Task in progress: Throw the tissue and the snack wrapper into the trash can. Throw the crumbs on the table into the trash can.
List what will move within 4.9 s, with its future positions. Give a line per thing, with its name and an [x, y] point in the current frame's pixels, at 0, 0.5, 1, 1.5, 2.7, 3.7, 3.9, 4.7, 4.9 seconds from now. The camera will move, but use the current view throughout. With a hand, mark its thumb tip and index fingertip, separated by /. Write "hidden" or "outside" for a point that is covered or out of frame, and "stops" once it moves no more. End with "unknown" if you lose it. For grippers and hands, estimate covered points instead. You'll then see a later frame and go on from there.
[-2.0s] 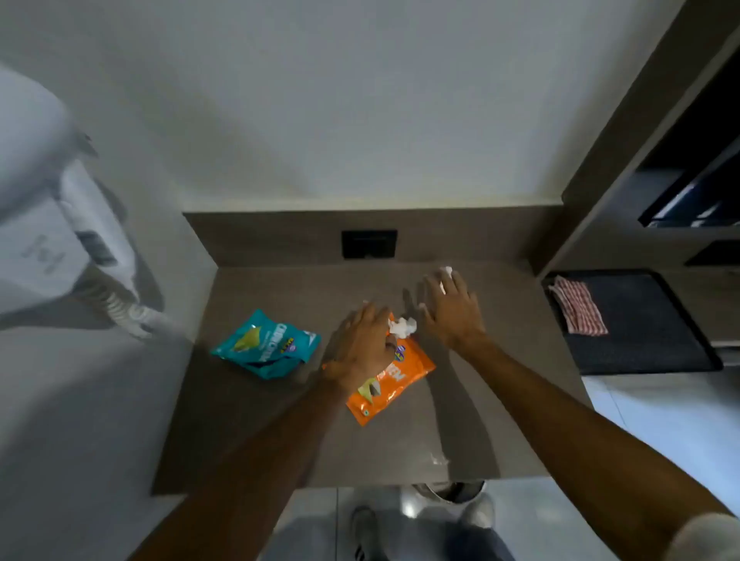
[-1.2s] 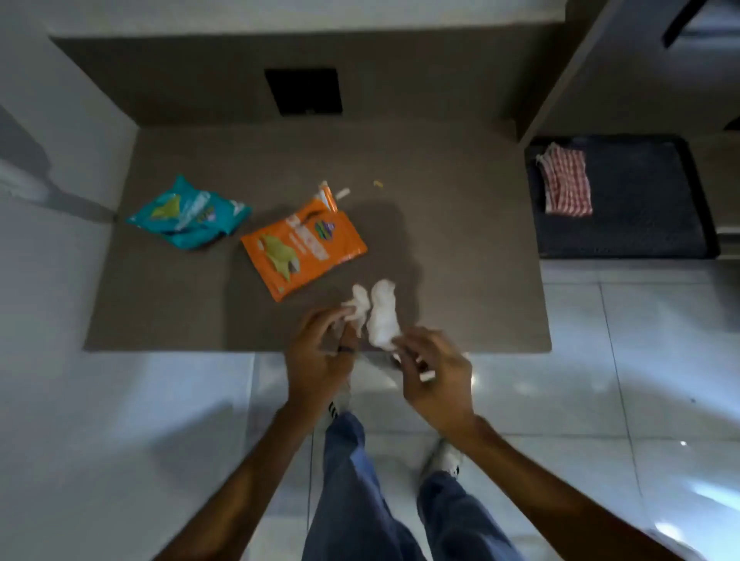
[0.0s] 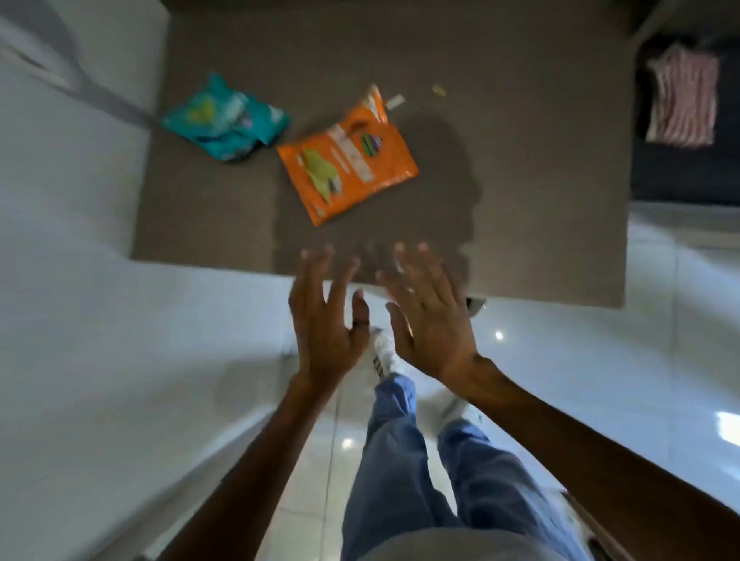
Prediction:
orange snack wrapper: [348, 160] [338, 164] [415, 356] [460, 286] hidden [464, 313] stops
teal snack wrapper: [225, 119] [220, 113] [375, 349] [445, 291] hidden [435, 295] stops
left hand: [357, 291]/[346, 259] [230, 131]/[229, 137] [383, 383]/[381, 381] [448, 289]/[450, 290] [376, 95]/[382, 67] [465, 361]/[466, 354] [458, 314]/[454, 315] [507, 255]/[513, 211] [561, 153]/[556, 96]
right hand: [393, 305]/[386, 267] [349, 162]/[348, 163] [434, 361]/[423, 356] [451, 299]/[449, 294] [427, 89]/[427, 89] [485, 366]/[477, 352] [474, 323]/[474, 318] [568, 260]/[566, 233] [673, 129]/[714, 89]

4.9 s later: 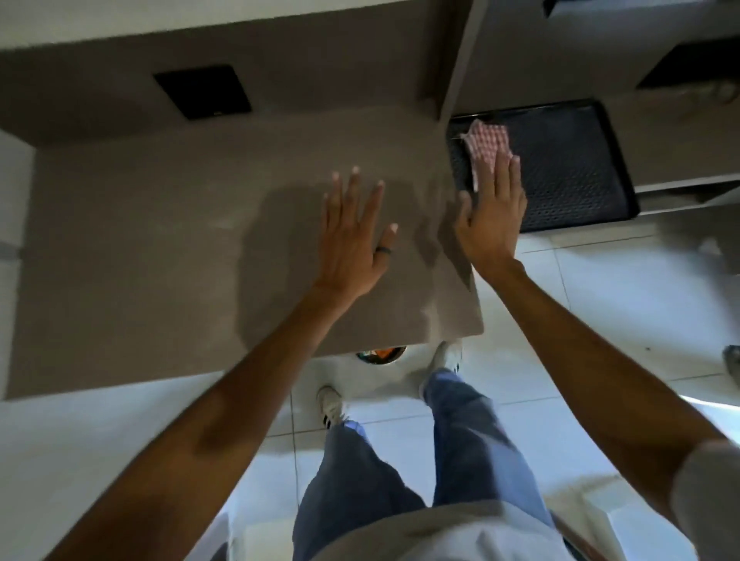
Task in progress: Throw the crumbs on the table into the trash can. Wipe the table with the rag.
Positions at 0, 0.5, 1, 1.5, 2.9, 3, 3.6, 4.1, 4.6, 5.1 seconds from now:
red and white checked rag: [487, 148] [491, 153] [406, 253] [411, 255] [366, 224] [342, 208] [152, 247] [343, 259] [267, 300] [174, 370]
round metal trash can: [380, 354] [380, 354] [380, 354] [380, 354] [336, 383] [321, 383] [256, 395] [259, 400] [241, 435] [199, 445]
left hand: [391, 226]/[376, 183] [407, 224]/[388, 193] [378, 344]/[356, 311] [375, 418]/[356, 390] [325, 391]/[324, 382] [310, 388]/[309, 378] [248, 398]/[231, 383] [258, 420]/[257, 406] [232, 465]/[229, 444] [176, 472]/[173, 443]
right hand: [469, 192]/[487, 160] [492, 171]/[486, 135] [382, 292]/[406, 254] [402, 405]/[409, 378] [340, 221]/[362, 193] [310, 199]/[331, 172] [119, 261]/[104, 237] [310, 268]/[307, 232] [193, 336]/[243, 284] [163, 429]/[110, 394]

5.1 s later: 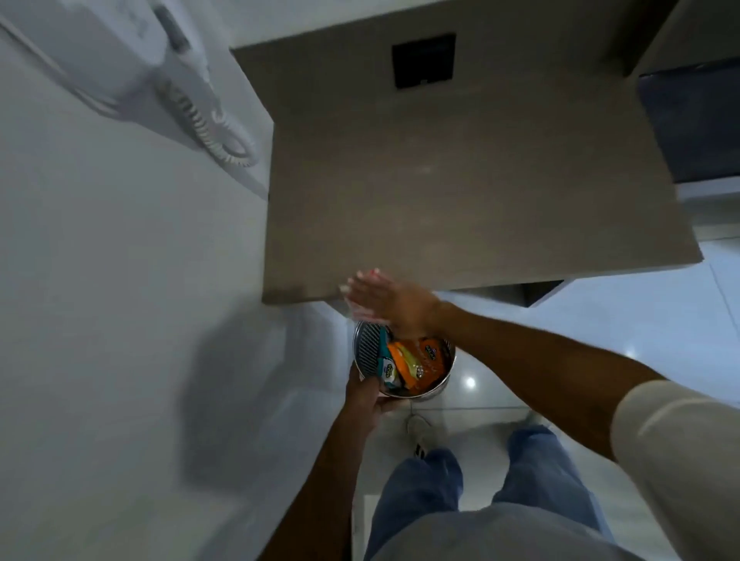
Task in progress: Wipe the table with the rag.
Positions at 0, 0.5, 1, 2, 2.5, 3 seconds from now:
red and white checked rag: [370, 298] [436, 279] [593, 216] [593, 216] [581, 208] [652, 94]
round metal trash can: [404, 356] [431, 351] [523, 341] [536, 315] [618, 285] hidden
left hand: [388, 374]/[377, 355] [404, 366]/[407, 350] [508, 360]/[483, 345] [523, 337]/[510, 322] [587, 191]/[573, 159] [647, 92]/[626, 70]
right hand: [385, 331]/[349, 296] [449, 293]/[449, 273] [653, 229]/[653, 217] [559, 326]/[561, 321] [590, 203]/[603, 174] [666, 100]/[670, 72]

